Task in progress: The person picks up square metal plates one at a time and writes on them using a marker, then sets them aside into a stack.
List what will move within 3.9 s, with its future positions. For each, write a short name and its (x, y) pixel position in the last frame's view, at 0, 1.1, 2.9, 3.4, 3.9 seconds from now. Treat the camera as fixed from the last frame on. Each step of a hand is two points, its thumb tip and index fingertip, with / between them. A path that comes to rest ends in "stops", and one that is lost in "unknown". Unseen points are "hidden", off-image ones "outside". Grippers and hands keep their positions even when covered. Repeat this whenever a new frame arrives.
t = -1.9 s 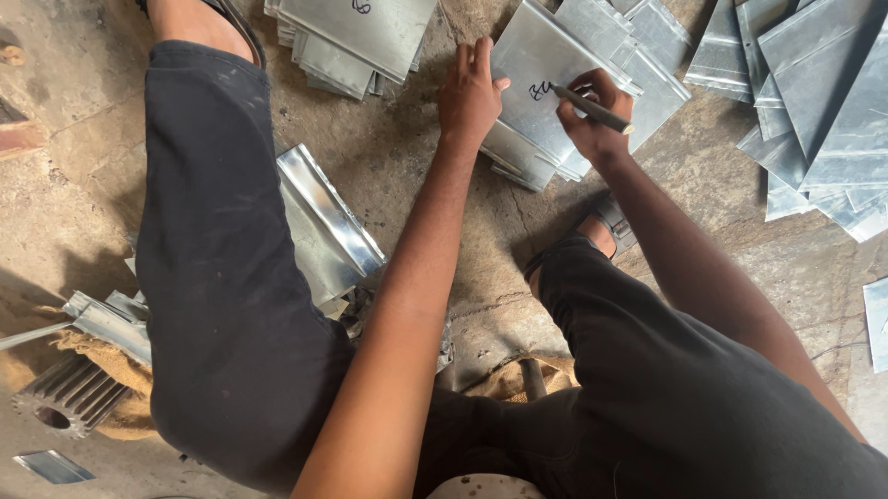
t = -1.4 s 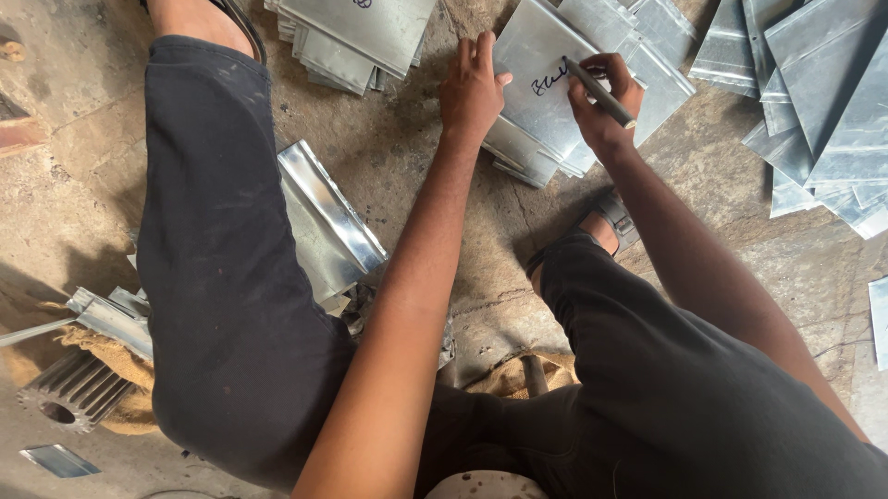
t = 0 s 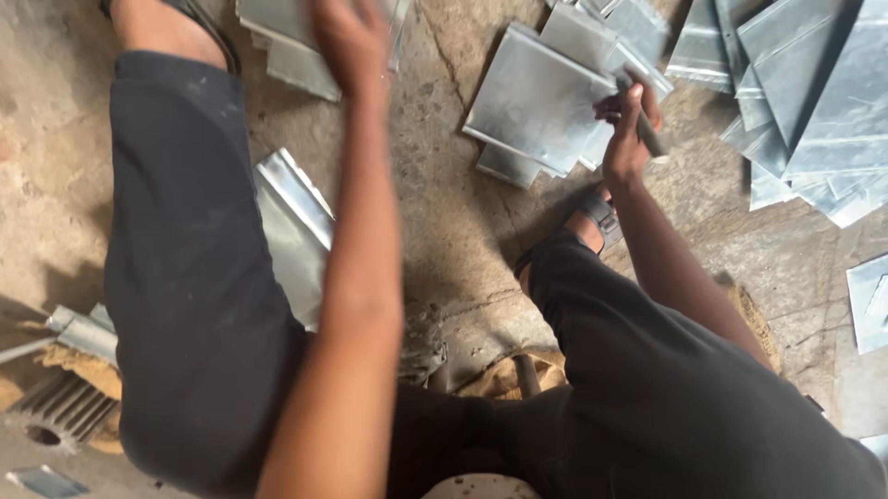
black marker: (642, 125) (572, 134) (640, 106) (466, 54) (390, 6)
square metal plate with tabs: (538, 100) (544, 98) hidden hidden outside
right hand: (629, 82)/(615, 68) (545, 124)/(553, 113) (626, 69)/(636, 61) outside outside

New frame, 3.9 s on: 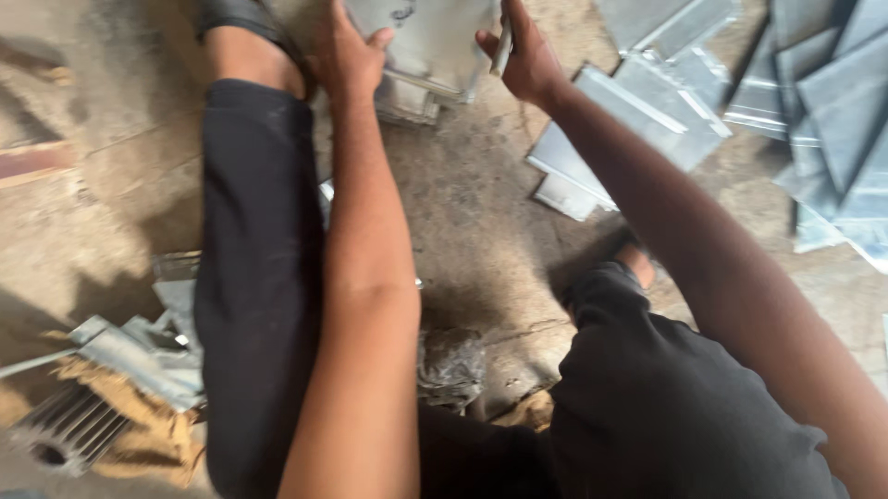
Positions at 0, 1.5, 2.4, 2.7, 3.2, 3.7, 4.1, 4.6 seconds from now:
black marker: (502, 46) (642, 145) (642, 135) (642, 139) (658, 132) (674, 124) (713, 116) (747, 98)
square metal plate with tabs: (423, 30) (423, 12) (423, 12) (423, 12) (423, 12) (423, 12) (423, 12) hidden
square metal plate with tabs: (604, 139) (611, 127) (602, 127) (601, 129) (603, 126) (602, 127) (611, 125) (438, 2)
left hand: (391, 9)/outside (578, 125)/(573, 57) (566, 113)/(572, 55) (566, 113)/(573, 56) (562, 116)/(574, 56) (563, 116)/(573, 60) (567, 95)/(568, 70) outside
right hand: (455, 7)/outside (610, 132)/(614, 118) (605, 118)/(616, 101) (605, 121)/(611, 107) (620, 110)/(623, 102) (637, 95)/(647, 85) (682, 72)/(697, 58) (725, 45)/(731, 43)

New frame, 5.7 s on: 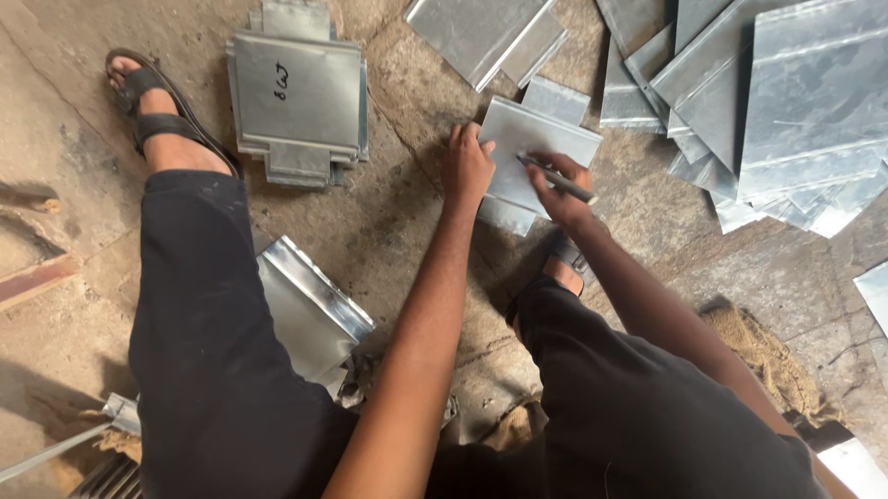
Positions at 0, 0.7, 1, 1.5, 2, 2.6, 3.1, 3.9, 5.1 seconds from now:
black marker: (559, 180) (555, 184) (561, 178) (573, 177) (601, 166) (590, 160) (541, 135) (588, 162) (538, 184)
square metal plate with tabs: (536, 157) (530, 159) (533, 159) (534, 160) (528, 159) (343, 167) (295, 98) stops
square metal plate with tabs: (479, 28) (479, 28) (479, 28) (479, 28) (479, 28) (479, 28) (479, 28) (463, 30) (513, 150)
left hand: (495, 137)/(481, 127) (496, 137)/(481, 126) (495, 138)/(481, 126) (495, 138)/(482, 129) (489, 133)/(481, 121) (289, 124)/(292, 112) (280, 51)/(240, 34) (478, 119)/(428, 80) (488, 157)/(480, 94)
right hand: (522, 154)/(525, 141) (519, 164)/(527, 150) (525, 159)/(532, 148) (538, 147)/(548, 137) (577, 131)/(588, 123) (562, 136)/(570, 130) (506, 105)/(513, 94) (566, 114)/(559, 105) (505, 163)/(515, 152)

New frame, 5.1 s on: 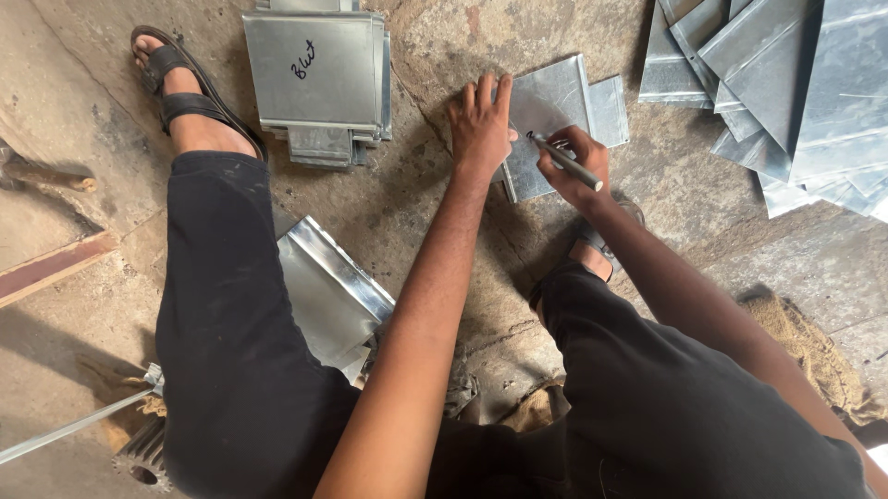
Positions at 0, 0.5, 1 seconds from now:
right hand: (533, 140)/(544, 128) (545, 137)/(552, 128) (553, 127)/(561, 118)

